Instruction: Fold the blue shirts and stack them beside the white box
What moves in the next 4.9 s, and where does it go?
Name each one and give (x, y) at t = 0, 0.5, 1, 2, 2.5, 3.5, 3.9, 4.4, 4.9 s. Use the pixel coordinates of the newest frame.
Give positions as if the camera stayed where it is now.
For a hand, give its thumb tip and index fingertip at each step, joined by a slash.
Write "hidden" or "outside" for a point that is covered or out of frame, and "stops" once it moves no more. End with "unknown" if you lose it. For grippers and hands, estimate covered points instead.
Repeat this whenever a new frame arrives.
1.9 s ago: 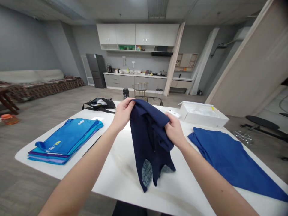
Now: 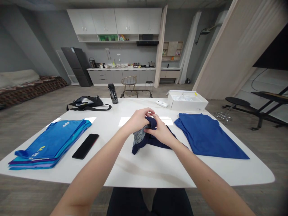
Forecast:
navy T-shirt with patterned shoulders: (151, 137) (155, 131) (156, 128) (149, 152) (147, 145) outside (145, 147) (144, 140) (144, 140)
left hand: (148, 121)/(155, 114) (149, 140)/(143, 130) (126, 122)/(129, 121) (124, 147)/(129, 133) (120, 132)/(123, 131) (58, 7)/(60, 19) (126, 106)/(124, 108) (131, 108)/(129, 107) (138, 116)/(139, 113)
right hand: (145, 131)/(147, 115) (153, 106)/(151, 106) (171, 107)/(166, 106) (154, 145)/(155, 145) (154, 135)/(150, 134) (260, 6)/(251, 16) (160, 104)/(161, 104) (152, 108)/(154, 108) (144, 116)/(144, 114)

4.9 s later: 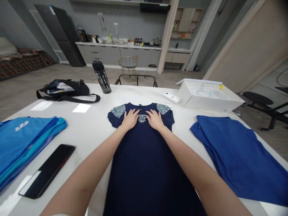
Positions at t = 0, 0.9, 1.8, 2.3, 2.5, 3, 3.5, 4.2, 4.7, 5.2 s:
left hand: (139, 116)/(139, 111) (114, 107)/(110, 108) (129, 113)/(129, 108) (145, 148)/(143, 136) (141, 170)/(138, 153) outside/(137, 194) outside outside outside outside
right hand: (147, 116)/(146, 112) (171, 108)/(175, 108) (169, 111)/(171, 109) (159, 146)/(161, 134) (163, 162)/(165, 147) (171, 212)/(170, 186) outside outside outside outside

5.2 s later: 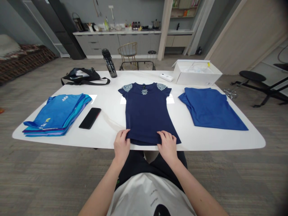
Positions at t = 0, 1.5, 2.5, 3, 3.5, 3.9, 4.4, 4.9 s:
navy T-shirt with patterned shoulders: (147, 113) (146, 115) (147, 117) (145, 116) (145, 116) (145, 116) (147, 115) (141, 114)
left hand: (126, 138)/(130, 130) (110, 145)/(114, 143) (122, 144)/(126, 140) (142, 129)/(142, 120) (164, 134)/(165, 124) (183, 137)/(177, 135) (190, 142)/(180, 141) (165, 139)/(168, 136)
right hand: (163, 142)/(157, 133) (184, 141)/(181, 140) (181, 144)/(180, 141) (161, 133)/(159, 123) (164, 108)/(165, 102) (164, 89)/(169, 87) (163, 88)/(165, 87) (157, 82)/(158, 80)

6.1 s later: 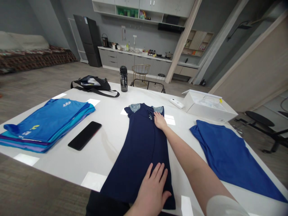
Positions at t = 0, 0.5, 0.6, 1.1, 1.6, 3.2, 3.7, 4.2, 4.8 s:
navy T-shirt with patterned shoulders: (144, 150) (144, 150) (144, 150) (144, 150) (144, 150) (144, 151) (147, 151) (154, 152) (154, 150)
left hand: (170, 189)/(170, 170) (173, 201)/(170, 175) (175, 212)/(173, 188) outside/(177, 214) outside/(167, 185) (129, 143)/(127, 140) (129, 149)/(127, 147) (136, 175)/(142, 165) (153, 193)/(161, 187)
right hand: (154, 117)/(154, 113) (152, 127)/(155, 120) (154, 130)/(156, 123) unknown

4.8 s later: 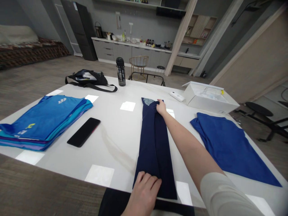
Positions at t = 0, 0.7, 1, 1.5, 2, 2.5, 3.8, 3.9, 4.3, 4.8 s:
left hand: (155, 185)/(162, 180) (146, 151)/(151, 143) (149, 122)/(151, 117) (160, 112)/(159, 107) (157, 123)/(157, 117) (156, 152)/(157, 139) (146, 200)/(154, 191) (148, 199)/(155, 189) (149, 200)/(157, 193) (149, 207)/(157, 200)
right hand: (158, 105)/(158, 100) (147, 136)/(147, 127) (146, 138)/(147, 127) (147, 137)/(148, 127) (153, 135)/(151, 133) (155, 153)/(154, 142) (168, 203)/(163, 199) (166, 203)/(162, 195) (168, 199)/(161, 195) (167, 207)/(162, 203)

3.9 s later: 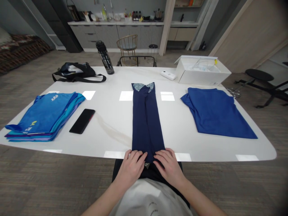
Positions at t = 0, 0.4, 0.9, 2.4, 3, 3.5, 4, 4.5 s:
navy T-shirt with patterned shoulders: (147, 120) (147, 120) (147, 122) (145, 105) stops
left hand: (142, 161)/(147, 154) (142, 161)/(148, 156) (143, 166)/(149, 161) (142, 88)/(141, 88) (141, 88)/(142, 83) (143, 94)/(145, 88) (147, 103)/(147, 98) (145, 113)/(145, 105)
right hand: (156, 161)/(153, 157) (157, 158)/(150, 156) (157, 164)/(152, 162) (150, 90)/(148, 89) (146, 88)/(146, 83) (146, 93)/(146, 88) (148, 103)/(148, 98) (146, 112)/(146, 106)

